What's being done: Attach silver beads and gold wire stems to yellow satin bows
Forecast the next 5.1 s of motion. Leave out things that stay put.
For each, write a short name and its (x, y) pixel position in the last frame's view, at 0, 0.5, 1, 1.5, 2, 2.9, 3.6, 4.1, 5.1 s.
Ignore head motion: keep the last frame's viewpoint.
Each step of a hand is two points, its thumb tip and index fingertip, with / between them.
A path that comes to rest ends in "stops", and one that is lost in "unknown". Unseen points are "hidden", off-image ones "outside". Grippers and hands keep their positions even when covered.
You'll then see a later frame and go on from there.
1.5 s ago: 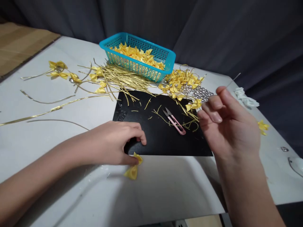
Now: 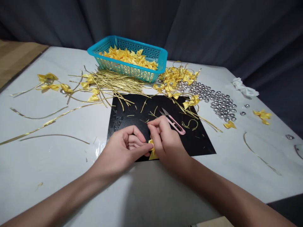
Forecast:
yellow satin bow: (153, 150) (154, 149) (151, 142) (148, 135) (147, 132) (118, 146) (119, 146) (123, 145) (151, 146)
gold thread with needle: (148, 124) (148, 124) (155, 119) (159, 118) stops
left hand: (159, 149)/(144, 143) (157, 149)/(154, 148) (155, 141)/(149, 138) (149, 133)/(147, 132) (148, 134)/(146, 129) (131, 142)/(120, 146) (132, 141)/(121, 145) (134, 137)/(128, 142) (148, 145)/(149, 133)
right hand: (150, 127)/(150, 129) (150, 128)/(149, 129) (155, 123)/(156, 126) (162, 119)/(158, 121) (162, 122)/(156, 123) (165, 120)/(160, 121) (164, 121)/(160, 121) stops

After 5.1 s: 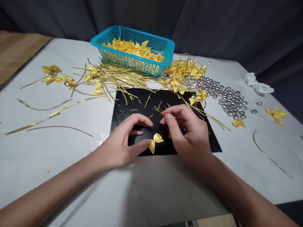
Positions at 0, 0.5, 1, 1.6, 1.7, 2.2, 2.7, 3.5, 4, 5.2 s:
yellow satin bow: (155, 141) (152, 134) (146, 123) (147, 127) (147, 126) (145, 124) (145, 124) (145, 124) (146, 125) (148, 127)
gold thread with needle: (163, 114) (164, 115) (156, 123) (153, 127) (154, 126) (154, 127) (153, 127) stops
left hand: (152, 140)/(153, 127) (154, 135)/(155, 136) (148, 124)/(148, 124) (149, 127)/(148, 125) (148, 125)/(146, 124) (148, 125)/(146, 124) (147, 125)/(146, 125) (148, 124)/(146, 125) (148, 125)/(147, 125) (149, 126)/(153, 125)
right hand: (167, 116)/(163, 116) (167, 117)/(163, 117) (159, 124)/(156, 126) (156, 129)/(152, 131) (157, 127)/(152, 129) (158, 130)/(154, 134) (158, 132)/(152, 135) (157, 131)/(151, 134) (157, 133)/(151, 136) (156, 134)/(149, 137)

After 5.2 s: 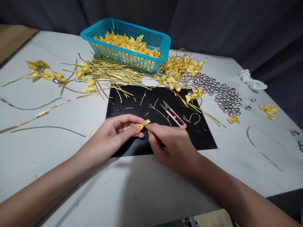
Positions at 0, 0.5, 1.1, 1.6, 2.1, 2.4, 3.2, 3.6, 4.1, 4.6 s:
gold thread with needle: (147, 127) (147, 124) (146, 124) (144, 126) (147, 122) (152, 122) (151, 128) (150, 127) (148, 128) (148, 129)
left hand: (144, 125)/(148, 124) (145, 124)/(141, 122) (145, 128)/(143, 121) (145, 125)/(143, 120) (144, 122)/(143, 118) (145, 123)/(144, 121) (145, 125)/(145, 126) (145, 125)/(143, 125) (145, 126)/(146, 121) (144, 129)/(149, 124)
right hand: (151, 133)/(145, 135) (150, 125)/(149, 129) (150, 126)/(145, 131) (147, 129)/(145, 129) (155, 127)/(145, 127) (159, 123)/(151, 119) (157, 133)/(153, 136) (156, 132)/(152, 134) (154, 132)/(149, 133) (150, 132)/(148, 131)

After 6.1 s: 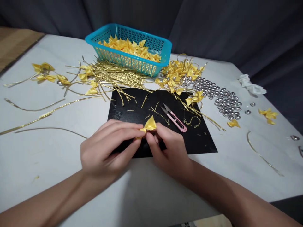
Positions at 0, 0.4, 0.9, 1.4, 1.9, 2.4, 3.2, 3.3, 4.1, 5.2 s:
yellow satin bow: (148, 126) (150, 127) (148, 127) (141, 122) (135, 116) (142, 125) (144, 126) (144, 126) (147, 128) (148, 126)
gold thread with needle: (148, 132) (150, 134) (149, 131) (147, 126) (151, 123) (150, 128) (159, 118) stops
left hand: (140, 136)/(150, 137) (140, 139)/(154, 139) (141, 132)/(145, 131) (142, 124)/(142, 125) (138, 118)/(138, 119) (142, 124)/(140, 134) (144, 126)/(143, 133) (144, 126)/(143, 132) (140, 139)/(150, 138) (134, 140)/(146, 132)
right hand: (148, 132)/(147, 140) (150, 132)/(146, 137) (152, 134)/(149, 138) (153, 130)/(145, 131) (156, 126)/(149, 127) (155, 133)/(148, 134) (150, 136)/(147, 138) (150, 136)/(147, 137) (150, 138)/(145, 138) (153, 134)/(143, 135)

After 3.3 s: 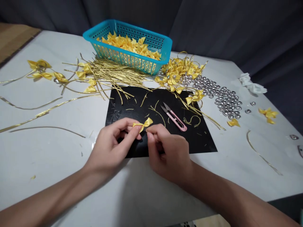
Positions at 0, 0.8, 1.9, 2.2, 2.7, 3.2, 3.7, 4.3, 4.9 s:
yellow satin bow: (143, 125) (147, 128) (148, 125) (148, 125) (148, 124) (149, 129) (147, 133) (150, 133) (156, 142)
gold thread with needle: (159, 116) (160, 116) (159, 116) (159, 116) (157, 116) (148, 139) (150, 140) (151, 139) (191, 115)
left hand: (144, 125)/(143, 132) (139, 139)/(150, 137) (133, 140)/(146, 131) (138, 133)/(150, 129) (137, 138)/(146, 127) (132, 135)/(145, 131) (137, 138)/(148, 134) (136, 139)/(148, 138) (152, 144)/(152, 153)
right hand: (149, 135)/(147, 136) (150, 137)/(145, 137) (153, 133)/(143, 135) (146, 133)/(144, 138) (148, 131)/(148, 140) (152, 128)/(148, 127) (150, 124)/(148, 129) (153, 122)/(150, 129) (217, 85)/(221, 92)

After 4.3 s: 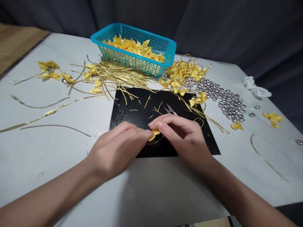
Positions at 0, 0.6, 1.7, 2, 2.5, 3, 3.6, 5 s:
yellow satin bow: (153, 134) (160, 143) (155, 141) (156, 141) (159, 142) stops
gold thread with needle: (155, 140) (195, 117) (254, 108) (216, 118) (166, 127) (175, 113) (190, 115) (174, 117)
left hand: (140, 139)/(152, 139) (155, 144)/(155, 154) (149, 145)/(152, 146) (148, 144)/(155, 145) (162, 142)/(163, 169) (145, 121)/(137, 144) (144, 129)/(137, 159) (140, 131)/(129, 164)
right hand: (158, 123)/(154, 130) (221, 89)/(225, 96) outside/(280, 77) (237, 80)/(242, 89) (171, 109)/(167, 114) (222, 97)/(224, 95) (213, 99)/(215, 98) (219, 97)/(222, 94)

